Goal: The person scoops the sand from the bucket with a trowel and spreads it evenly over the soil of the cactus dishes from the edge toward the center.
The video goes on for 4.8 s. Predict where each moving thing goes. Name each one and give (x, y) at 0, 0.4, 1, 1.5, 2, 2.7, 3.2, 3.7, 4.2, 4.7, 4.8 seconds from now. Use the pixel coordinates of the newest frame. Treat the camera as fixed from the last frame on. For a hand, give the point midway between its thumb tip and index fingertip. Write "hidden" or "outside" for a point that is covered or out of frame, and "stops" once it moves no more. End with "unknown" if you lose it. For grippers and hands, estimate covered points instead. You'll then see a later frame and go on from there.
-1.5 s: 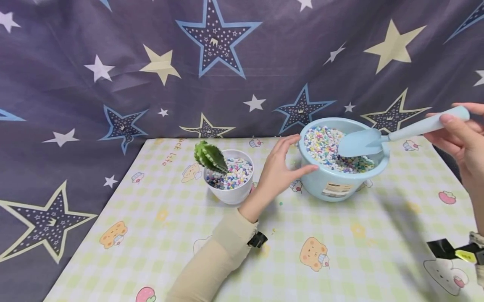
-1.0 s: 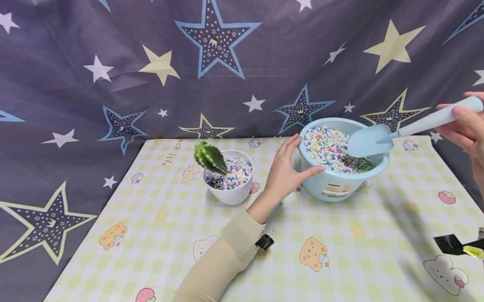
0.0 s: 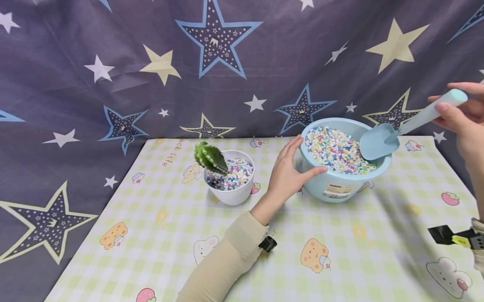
light blue plastic trowel: (406, 128) (396, 129) (387, 135) (375, 135) (373, 139) (375, 151) (379, 152) (371, 152) (373, 153) (377, 151) (378, 151)
right hand: (432, 93) (419, 100) (411, 112) (391, 112) (386, 118) (397, 134) (406, 140) (395, 141) (402, 144) (409, 146) (410, 146)

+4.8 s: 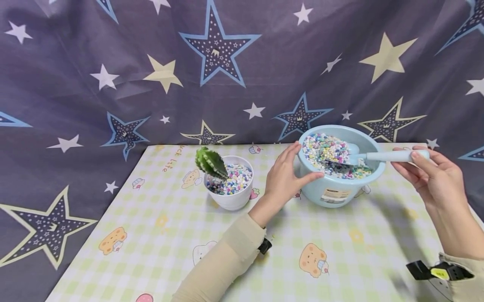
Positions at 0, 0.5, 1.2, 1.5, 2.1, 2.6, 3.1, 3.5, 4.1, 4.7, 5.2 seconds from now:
light blue plastic trowel: (372, 156) (372, 156) (372, 155) (371, 154) (367, 154) (363, 151) (352, 148) (340, 145) (327, 143) (316, 143) (310, 144)
right hand: (402, 151) (401, 151) (402, 150) (402, 149) (401, 147) (396, 144) (383, 141) (371, 137) (356, 134) (347, 133) (339, 133)

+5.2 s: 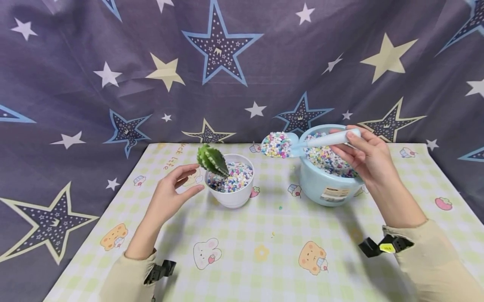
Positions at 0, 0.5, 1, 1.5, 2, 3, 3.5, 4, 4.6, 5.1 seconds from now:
light blue plastic trowel: (310, 143) (306, 143) (299, 146) (295, 150) (292, 155) (289, 160) (283, 158) (280, 155) stops
left hand: (196, 176) (205, 175) (210, 177) (218, 177) stops
right hand: (339, 132) (334, 132) (326, 133) (321, 136) (315, 139) (308, 141) (302, 139) (299, 135) stops

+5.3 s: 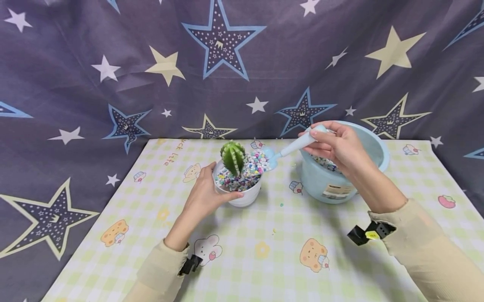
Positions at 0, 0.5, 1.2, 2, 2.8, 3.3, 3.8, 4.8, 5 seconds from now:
light blue plastic trowel: (283, 152) (281, 154) (278, 152) (277, 152) (276, 154) (273, 154) stops
right hand: (301, 130) (298, 132) (295, 128) (294, 128) (291, 129) (287, 128) (283, 128) stops

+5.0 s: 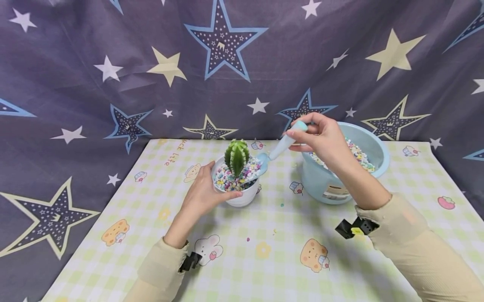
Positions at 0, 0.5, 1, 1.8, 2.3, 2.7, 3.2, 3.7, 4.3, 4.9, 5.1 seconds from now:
light blue plastic trowel: (272, 154) (273, 155) (271, 155) (268, 154) (270, 153) (272, 154) (270, 149) (268, 148) (270, 142) (306, 127) (318, 127)
left hand: (222, 175) (220, 174) (218, 175) (218, 175) (217, 176) (217, 176) (217, 175) (217, 175) (217, 175) (215, 166) (216, 158)
right hand: (283, 130) (285, 130) (282, 129) (276, 129) (278, 129) (280, 129) (274, 123) (265, 121) (269, 110) (319, 98) (334, 100)

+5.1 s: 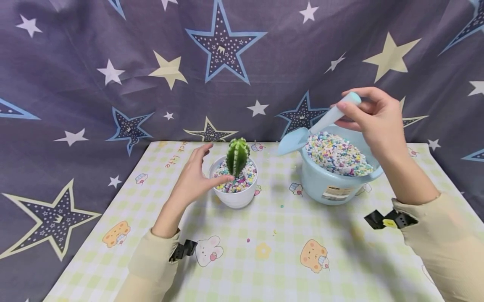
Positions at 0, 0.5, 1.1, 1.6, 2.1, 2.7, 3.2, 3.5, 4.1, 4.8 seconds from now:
light blue plastic trowel: (316, 128) (338, 133) (354, 134) (365, 136) (374, 137) (378, 140) (388, 139) (395, 140) (402, 140) (370, 160)
left hand: (217, 159) (229, 144) (255, 132) (280, 124) (302, 130) (307, 139) (305, 149) (304, 152) stops
right hand: (332, 101) (359, 110) (382, 111) (394, 116) (405, 117) (409, 120) (422, 119) (431, 117) (432, 110) (390, 143)

